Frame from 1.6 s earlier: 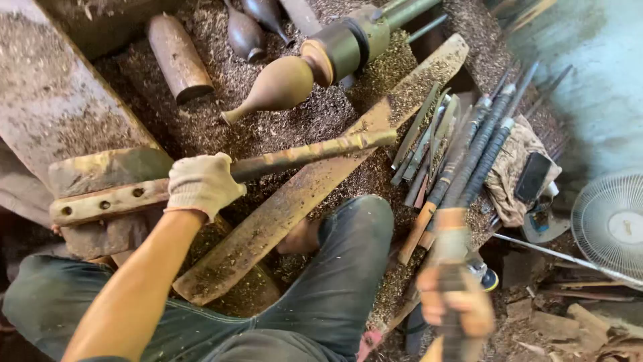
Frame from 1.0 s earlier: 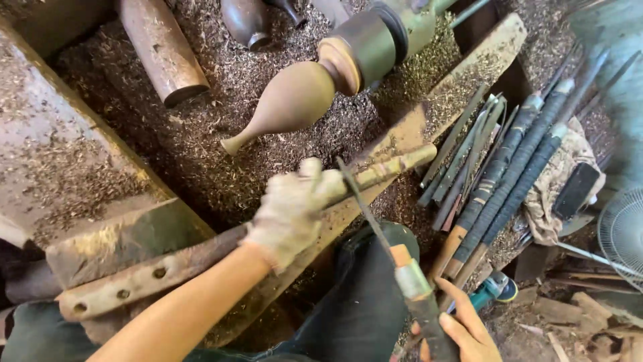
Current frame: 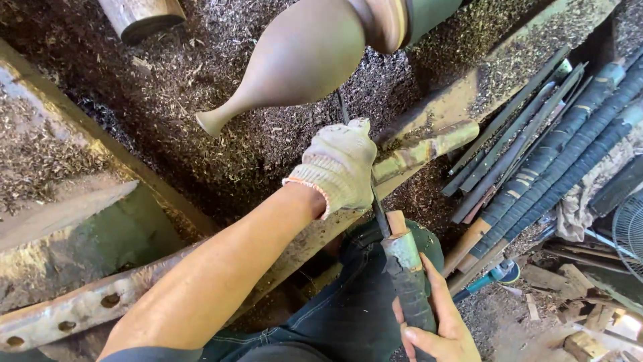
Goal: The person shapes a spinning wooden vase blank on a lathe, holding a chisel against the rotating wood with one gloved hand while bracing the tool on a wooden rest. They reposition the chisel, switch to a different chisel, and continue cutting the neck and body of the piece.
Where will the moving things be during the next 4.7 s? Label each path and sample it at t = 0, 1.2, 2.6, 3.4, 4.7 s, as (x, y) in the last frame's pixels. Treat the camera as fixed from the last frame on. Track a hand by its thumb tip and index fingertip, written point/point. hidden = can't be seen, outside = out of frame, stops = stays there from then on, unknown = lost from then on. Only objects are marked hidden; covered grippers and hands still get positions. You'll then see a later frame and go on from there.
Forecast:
long chisel with black wrapped handle: (403, 253) (424, 243) (425, 246) (422, 241) (384, 264)
notched wooden tool rest bar: (246, 233) (251, 221) (258, 224) (248, 229) (228, 241)
left hand: (358, 184)/(356, 162) (362, 185)/(358, 170) (362, 186)/(357, 167) (359, 180)/(345, 151) (333, 204)/(327, 183)
right hand: (409, 334)/(419, 252) (454, 323)/(437, 243) (450, 319)/(434, 239) (454, 323)/(438, 240) (401, 343)/(403, 259)

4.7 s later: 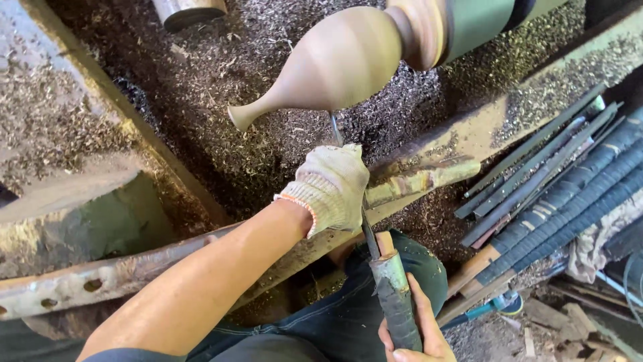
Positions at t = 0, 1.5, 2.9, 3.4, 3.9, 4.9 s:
long chisel with black wrapped handle: (389, 274) (359, 282) (414, 292) (414, 304) (414, 317) (437, 259)
notched wooden tool rest bar: (246, 231) (201, 240) (213, 284) (213, 284) (213, 284) (274, 230)
left hand: (347, 209)/(343, 188) (326, 214)/(325, 188) (303, 173)/(295, 128) (356, 111)/(314, 22) (291, 214)/(258, 128) (393, 201)/(382, 181)
right hand: (396, 352)/(406, 271) outside/(380, 280) (454, 343)/(422, 304) unknown

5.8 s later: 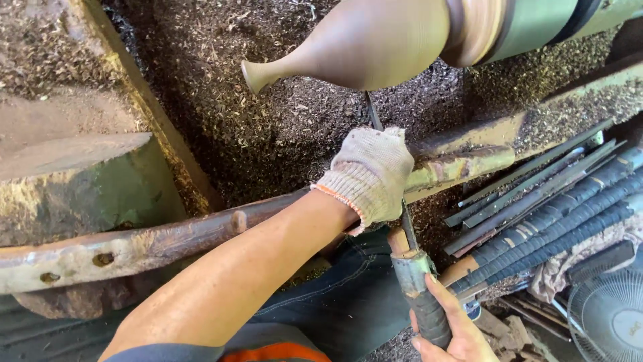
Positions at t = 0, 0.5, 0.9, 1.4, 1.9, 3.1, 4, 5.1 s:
long chisel with black wrapped handle: (412, 271) (397, 274) (388, 272) (436, 306) (455, 243) (444, 233) (448, 227) (430, 238)
notched wooden tool rest bar: (256, 215) (255, 215) (249, 218) (246, 218) (258, 200) (282, 199) (269, 198) (284, 200)
left hand: (390, 201)/(384, 171) (389, 202)/(387, 174) (387, 203)/(388, 176) (403, 188)/(454, 163) (399, 151)/(408, 124) (412, 161)/(405, 131) (406, 163)/(398, 144) (412, 163)/(422, 129)
right hand: (416, 346)/(428, 282) (391, 348)/(410, 283) (376, 346)/(401, 280) (431, 351)/(445, 308) (477, 314)/(466, 238) (453, 293)/(450, 241) (465, 288)/(455, 234) (432, 301)/(441, 242)

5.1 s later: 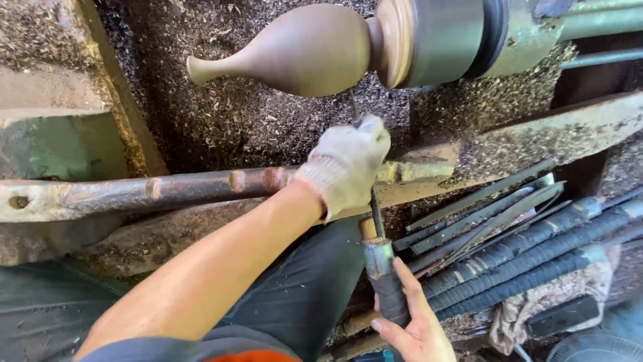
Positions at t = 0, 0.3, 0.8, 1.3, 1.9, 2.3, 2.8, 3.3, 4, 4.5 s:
long chisel with black wrapped handle: (378, 257) (418, 262) (442, 234) (439, 237) (421, 245) (410, 250) (437, 238) (442, 231) (420, 242) (410, 248)
notched wooden tool rest bar: (211, 186) (226, 179) (234, 176) (238, 179) (236, 178) (235, 178) (228, 172) (228, 175) (237, 177) (236, 176)
left hand: (363, 179)/(375, 147) (381, 150)/(383, 141) (385, 144)/(384, 141) (387, 144)/(383, 132) (388, 137)/(383, 129) (389, 140)/(385, 130) (379, 142)/(376, 136) (375, 143)/(371, 137) (386, 138)/(382, 124) (388, 137)/(386, 125)
right hand: (377, 326)/(396, 266) (438, 332)/(442, 257) (486, 304)/(459, 239) (467, 302)/(454, 244) (434, 308)/(432, 255) (420, 310)/(423, 257) (463, 300)/(450, 246) (467, 294)/(451, 242) (433, 300)/(429, 251) (421, 303)/(420, 254)

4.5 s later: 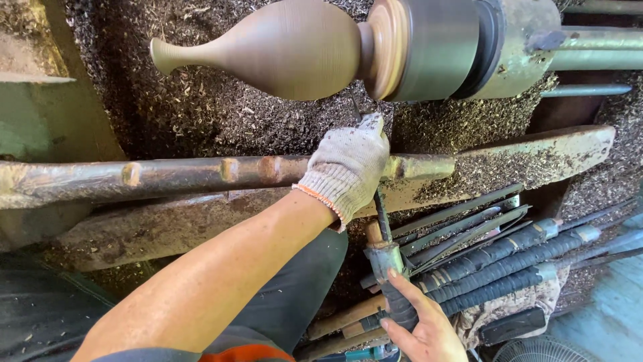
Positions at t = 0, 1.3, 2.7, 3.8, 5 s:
long chisel with black wrapped handle: (385, 261) (379, 265) (364, 264) (450, 282) (450, 282)
notched wooden tool rest bar: (204, 173) (199, 171) (206, 165) (215, 141) (168, 135)
left hand: (370, 151)/(370, 137) (367, 158)/(375, 139) (378, 170)/(397, 147) (261, 82)/outside (161, 172)/(139, 101)
right hand: (385, 324)/(391, 274) (388, 332)/(399, 268) (357, 339)/(376, 284) (476, 275)/(487, 265) (511, 230)/(538, 221)

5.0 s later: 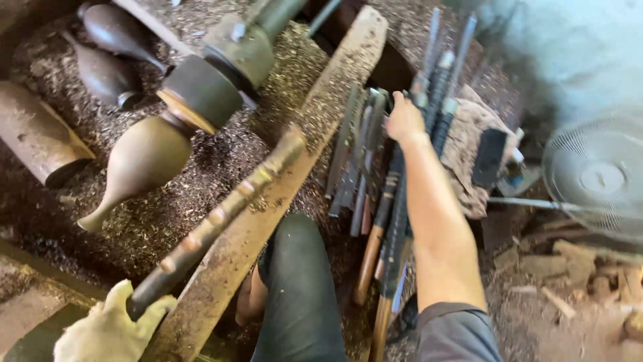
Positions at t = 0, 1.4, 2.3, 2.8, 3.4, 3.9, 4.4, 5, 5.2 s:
notched wooden tool rest bar: (156, 284) (131, 305) (143, 287) stops
flat steel scraper chisel: hidden (305, 265) (234, 204) (230, 204) (233, 189) (233, 192) (228, 204) stops
left hand: (169, 303)/(125, 284) (217, 239)/(216, 202) (209, 162)/(216, 168) (205, 162)/(210, 166) stops
right hand: (392, 115)/(397, 95) (304, 317)/(301, 298) (254, 234)/(247, 209) (247, 234)/(240, 211) (265, 212)/(252, 194) (262, 219)/(252, 200) (244, 234)/(238, 215) stops

